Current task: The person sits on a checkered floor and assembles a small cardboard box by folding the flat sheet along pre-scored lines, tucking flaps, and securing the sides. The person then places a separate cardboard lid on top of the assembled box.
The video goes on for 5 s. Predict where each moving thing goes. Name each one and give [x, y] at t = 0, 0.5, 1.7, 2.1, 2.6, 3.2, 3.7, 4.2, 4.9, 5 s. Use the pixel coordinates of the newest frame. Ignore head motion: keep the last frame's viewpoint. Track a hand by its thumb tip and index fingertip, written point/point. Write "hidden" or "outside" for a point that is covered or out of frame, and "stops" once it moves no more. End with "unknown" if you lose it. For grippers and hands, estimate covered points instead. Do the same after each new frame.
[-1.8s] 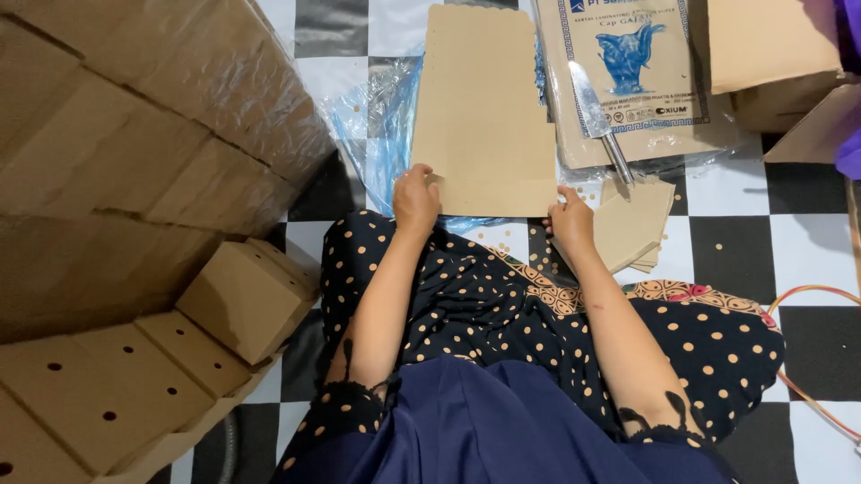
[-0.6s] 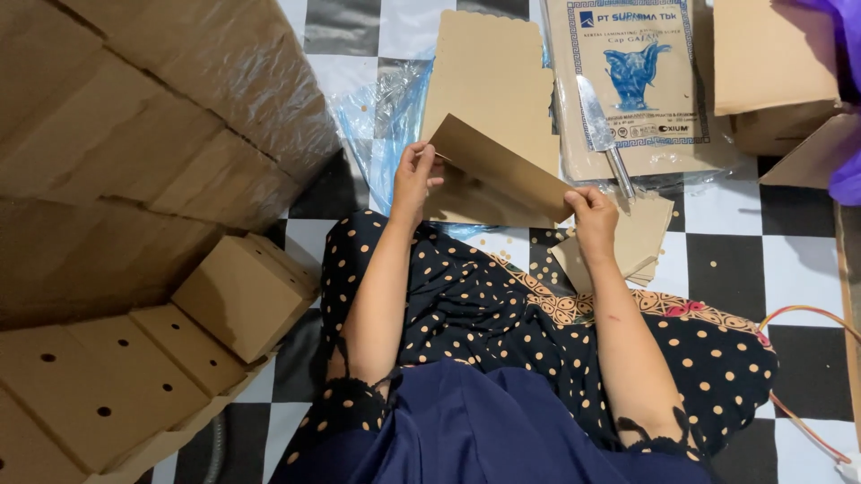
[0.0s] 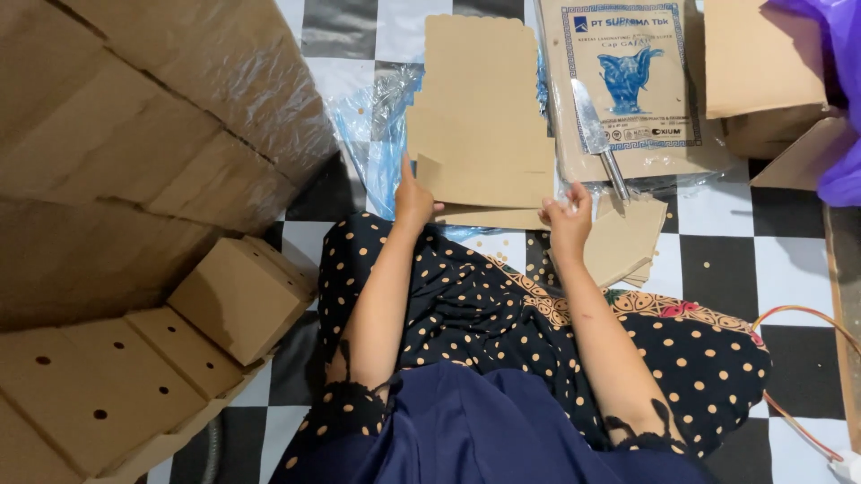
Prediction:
die-cut cardboard box blank: [482, 134] [483, 134] [482, 157] [483, 148] [486, 139] stops
left hand: [429, 194]/[403, 155] [430, 195]/[417, 175] [487, 249]/[462, 188] [480, 233]/[466, 185] [475, 203]/[464, 185] [455, 185]/[440, 174] [507, 214]/[496, 171] [508, 215]/[503, 174] [508, 222]/[490, 167] [507, 223]/[494, 167]
right hand: [548, 200]/[576, 185] [535, 201]/[544, 208] [502, 212]/[498, 197] [520, 211]/[513, 181] [527, 193]/[520, 185] [516, 189]/[528, 175] [515, 181]/[517, 180] [538, 202]/[551, 187] [505, 216]/[505, 177] [504, 217]/[505, 172]

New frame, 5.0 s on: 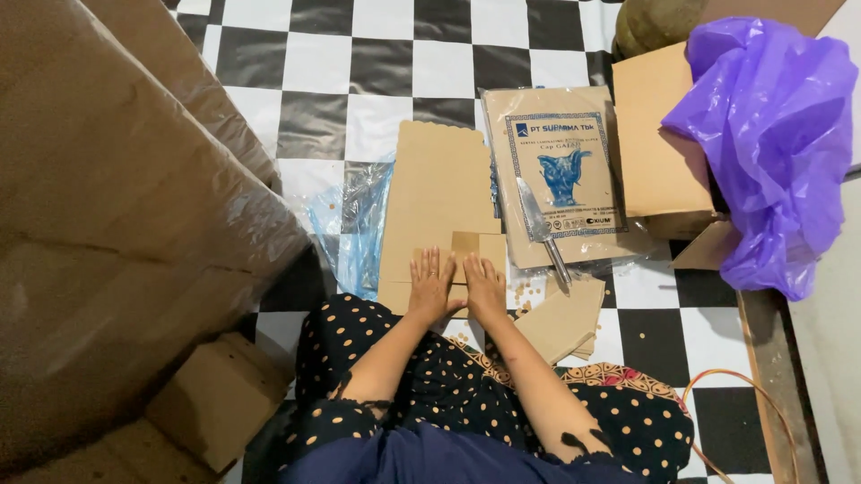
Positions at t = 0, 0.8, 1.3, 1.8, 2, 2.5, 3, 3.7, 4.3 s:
die-cut cardboard box blank: [445, 231] [442, 228] [442, 236] [454, 228] [460, 236] [453, 239] [450, 250] [448, 248] [449, 260]
left hand: [468, 305]/[454, 255] [466, 302]/[459, 258] [452, 302]/[445, 267] [442, 298]/[440, 304] [417, 275]/[407, 271] [428, 301]/[432, 273] [449, 313]/[434, 266] [447, 313]/[434, 262] [420, 303]/[434, 294]
right hand: [465, 300]/[465, 259] [479, 258]/[472, 233] [476, 267]/[480, 259] [479, 261]/[479, 259] [486, 268]/[486, 267] [475, 288]/[475, 289] [467, 291]/[478, 262] [464, 292]/[474, 271] [482, 297]/[470, 281]

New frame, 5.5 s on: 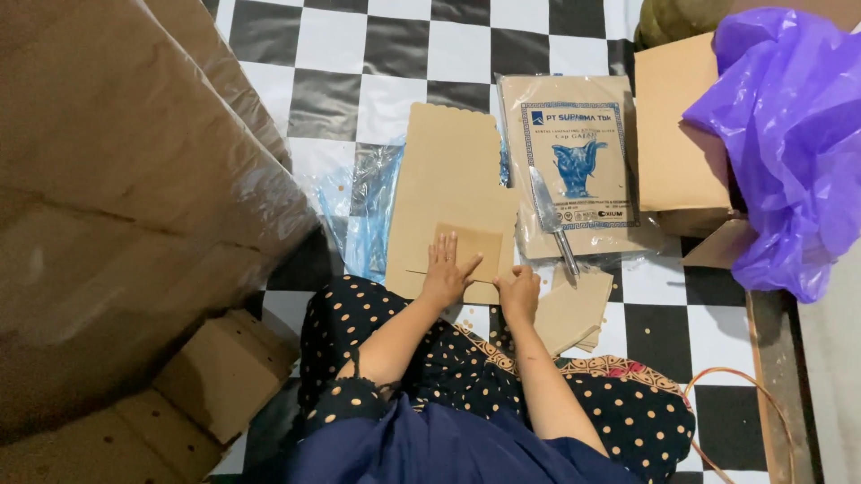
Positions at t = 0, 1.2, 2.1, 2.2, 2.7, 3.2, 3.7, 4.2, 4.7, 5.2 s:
die-cut cardboard box blank: [463, 231] [460, 237] [459, 233] [461, 234] [457, 246] [455, 271] [456, 280] stops
left hand: [475, 279]/[480, 254] [430, 267]/[406, 247] [459, 297]/[439, 253] [460, 295]/[440, 248] [447, 262]/[424, 225] [472, 307]/[473, 302] [465, 339]/[477, 327] [480, 339]/[482, 321] [419, 254]/[410, 243] [443, 245]/[430, 234]
right hand: [496, 278]/[514, 273] [496, 283]/[492, 257] [492, 279]/[489, 256] [491, 269]/[489, 250] [481, 257]/[485, 243] [483, 320]/[485, 308] [492, 271]/[506, 255] [475, 261]/[484, 247] [476, 270]/[483, 240] [480, 234]/[482, 247]

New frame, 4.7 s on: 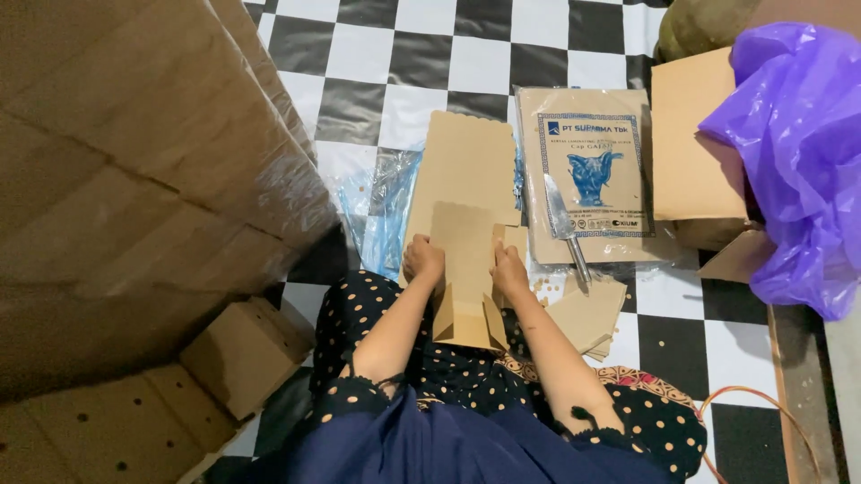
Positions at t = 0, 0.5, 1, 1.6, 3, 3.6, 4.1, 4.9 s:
left hand: [436, 250]/[427, 240] [459, 242]/[447, 231] [449, 258]/[449, 220] [442, 227]/[451, 214] [453, 239]/[458, 217] [448, 248]/[451, 227] [439, 226]/[441, 227] [448, 203]/[461, 209]
right hand: [491, 270]/[499, 241] [496, 233]/[497, 247] [496, 258]/[499, 227] [498, 239]/[494, 201] [483, 242]/[480, 224] [485, 238]/[482, 228] [501, 227]/[500, 226] [513, 229]/[514, 232]

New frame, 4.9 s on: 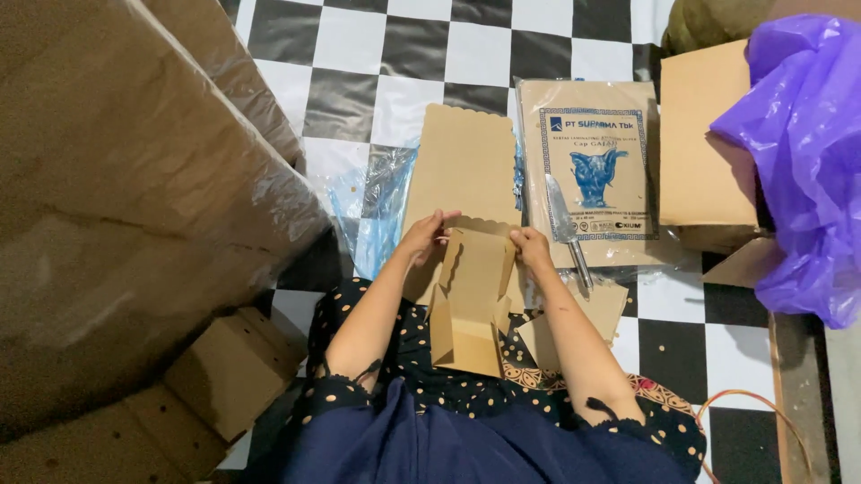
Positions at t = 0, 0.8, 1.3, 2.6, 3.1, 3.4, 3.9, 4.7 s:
die-cut cardboard box blank: [472, 292] [469, 271] [464, 296] [465, 301] [477, 287] [465, 251] [452, 258] [446, 253]
left hand: [443, 208]/[456, 213] [458, 249]/[453, 239] [436, 250]/[439, 255] [425, 270]/[441, 266] [446, 256]/[451, 246] [431, 242]/[425, 236] [418, 263]/[400, 276] [455, 295]/[459, 295]
right hand: [510, 231]/[511, 234] [486, 270]/[497, 265] [492, 294]/[494, 275] [511, 290]/[499, 284] [475, 333]/[472, 313] [457, 298]/[450, 289] [506, 300]/[501, 284] [498, 311]/[483, 305]

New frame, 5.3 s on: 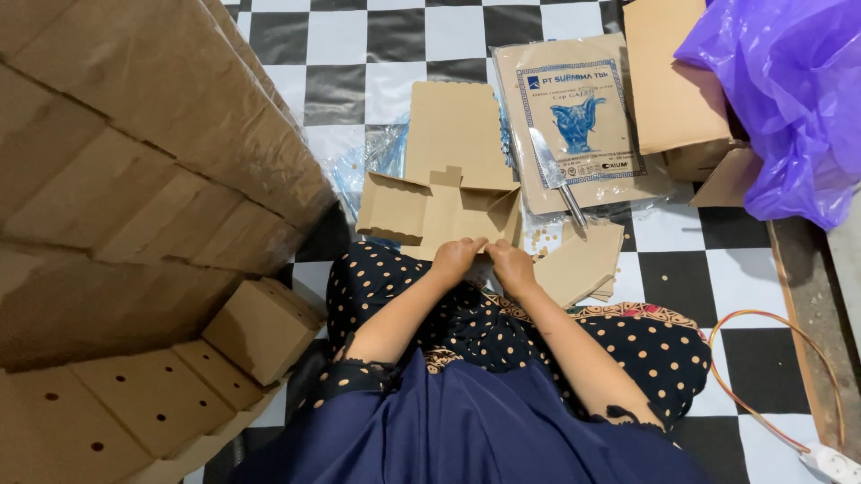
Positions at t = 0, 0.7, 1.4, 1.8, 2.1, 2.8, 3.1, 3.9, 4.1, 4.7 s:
die-cut cardboard box blank: [441, 215] [447, 218] [458, 210] [499, 197] [523, 193] [509, 219] [506, 225] [502, 231] [503, 225] [504, 224]
left hand: [472, 250]/[485, 242] [506, 247]/[512, 243] [512, 217]/[514, 217] [538, 180]/[540, 174] [548, 168]/[543, 159] [534, 197]/[527, 194] [528, 195]/[523, 198] [527, 204]/[524, 198] [528, 196]/[524, 192] [536, 177]/[524, 185]
right hand: [496, 253]/[487, 253] [504, 247]/[516, 239] [517, 217]/[530, 218] [541, 192]/[557, 185] [561, 172]/[588, 160] [543, 194]/[569, 177] [541, 199]/[565, 182] [540, 205]/[554, 187] [536, 196]/[551, 180] [536, 197]/[556, 162]

